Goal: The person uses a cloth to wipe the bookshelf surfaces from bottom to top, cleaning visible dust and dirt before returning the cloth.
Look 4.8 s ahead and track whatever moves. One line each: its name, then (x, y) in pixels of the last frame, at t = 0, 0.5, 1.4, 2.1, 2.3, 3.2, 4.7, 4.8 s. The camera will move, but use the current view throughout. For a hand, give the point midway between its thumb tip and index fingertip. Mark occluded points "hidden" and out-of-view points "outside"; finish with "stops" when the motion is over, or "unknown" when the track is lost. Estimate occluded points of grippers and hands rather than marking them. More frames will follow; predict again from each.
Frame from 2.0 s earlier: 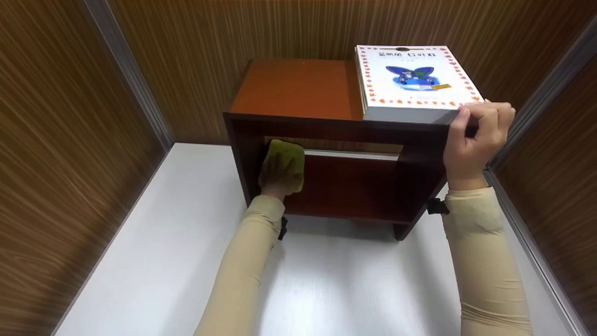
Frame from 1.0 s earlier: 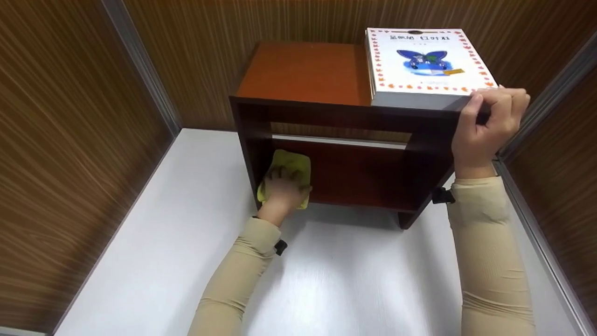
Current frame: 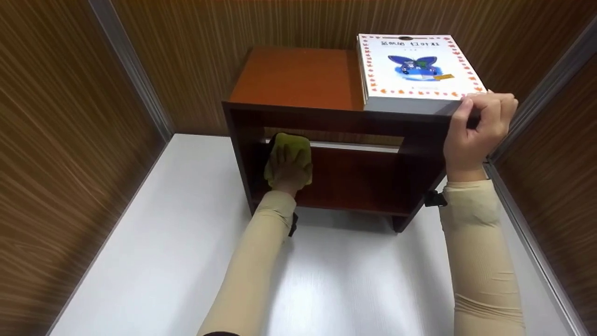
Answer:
yellow-green cleaning cloth: (290, 159) (293, 179) (295, 164) (293, 158) (291, 160) (302, 181) (310, 162) (310, 164)
left hand: (313, 155) (317, 175) (318, 159) (317, 155) (315, 156) (325, 177) (333, 158) (333, 160)

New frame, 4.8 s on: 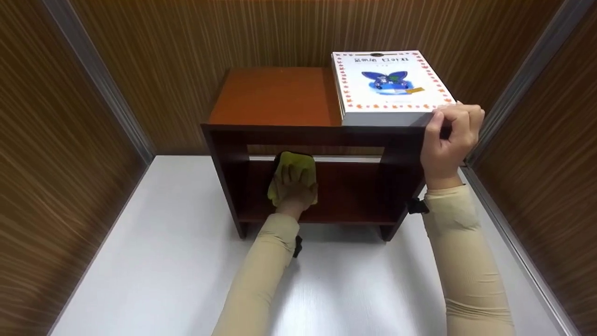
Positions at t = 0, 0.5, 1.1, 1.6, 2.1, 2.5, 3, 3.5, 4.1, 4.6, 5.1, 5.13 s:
yellow-green cleaning cloth: (295, 178) (295, 198) (298, 195) (300, 186) (300, 175) (300, 179) (308, 196) (316, 187) (319, 174) (320, 186) (328, 198) (328, 197)
left hand: (317, 173) (320, 194) (321, 190) (323, 180) (322, 170) (323, 173) (333, 192) (340, 185) (343, 171) (344, 181) (354, 195) (354, 194)

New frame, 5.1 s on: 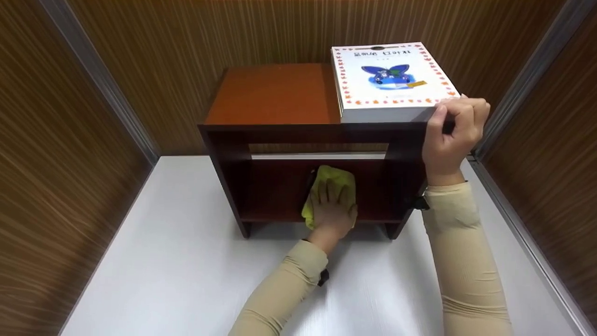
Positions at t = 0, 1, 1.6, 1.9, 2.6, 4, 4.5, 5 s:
yellow-green cleaning cloth: (331, 195) (338, 169) (346, 176) (355, 190) (372, 194) (374, 179) (357, 170) (312, 165)
left hand: (358, 192) (363, 169) (372, 177) (383, 191) (397, 192) (392, 185) (372, 172) (330, 166)

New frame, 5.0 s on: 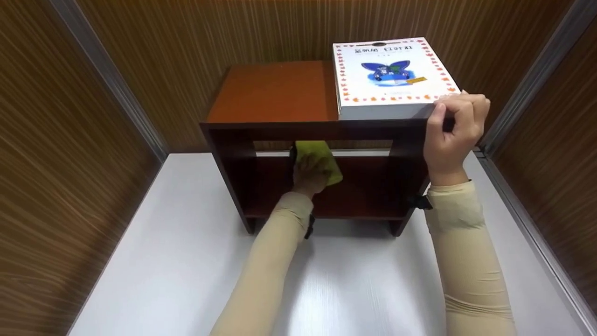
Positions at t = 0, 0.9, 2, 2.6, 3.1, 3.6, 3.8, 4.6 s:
yellow-green cleaning cloth: (315, 162) (278, 162) (369, 169) (372, 170) (316, 168) (274, 171) (275, 171) (347, 175)
left hand: (333, 163) (294, 162) (384, 172) (388, 174) (333, 169) (290, 174) (291, 173) (364, 179)

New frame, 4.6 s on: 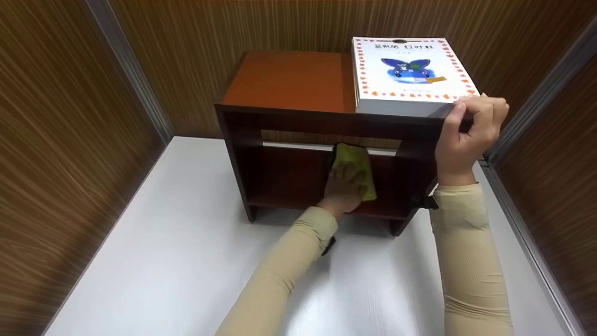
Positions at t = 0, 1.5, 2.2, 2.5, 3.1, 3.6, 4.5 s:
yellow-green cleaning cloth: (353, 172) (287, 174) (278, 175) (278, 175) (311, 178) (374, 188) (367, 192)
left hand: (370, 177) (304, 179) (294, 178) (293, 179) (326, 184) (390, 193) (384, 199)

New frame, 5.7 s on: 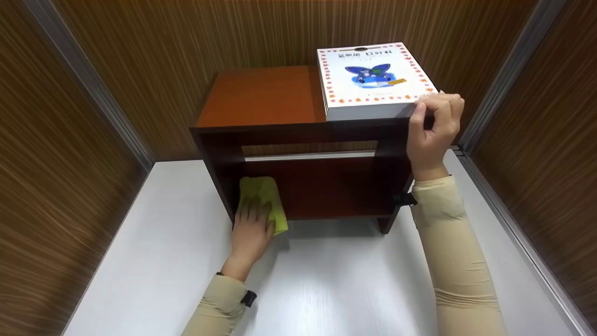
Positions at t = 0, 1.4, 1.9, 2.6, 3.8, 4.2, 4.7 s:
yellow-green cleaning cloth: (261, 205) (266, 193) (265, 180) (265, 175) (391, 174) (410, 154) (416, 151)
left hand: (277, 209) (275, 197) (278, 186) (288, 174) (397, 157) (414, 127) (414, 121)
right hand: (425, 103) (425, 103) (425, 102) (425, 103) (436, 100) stops

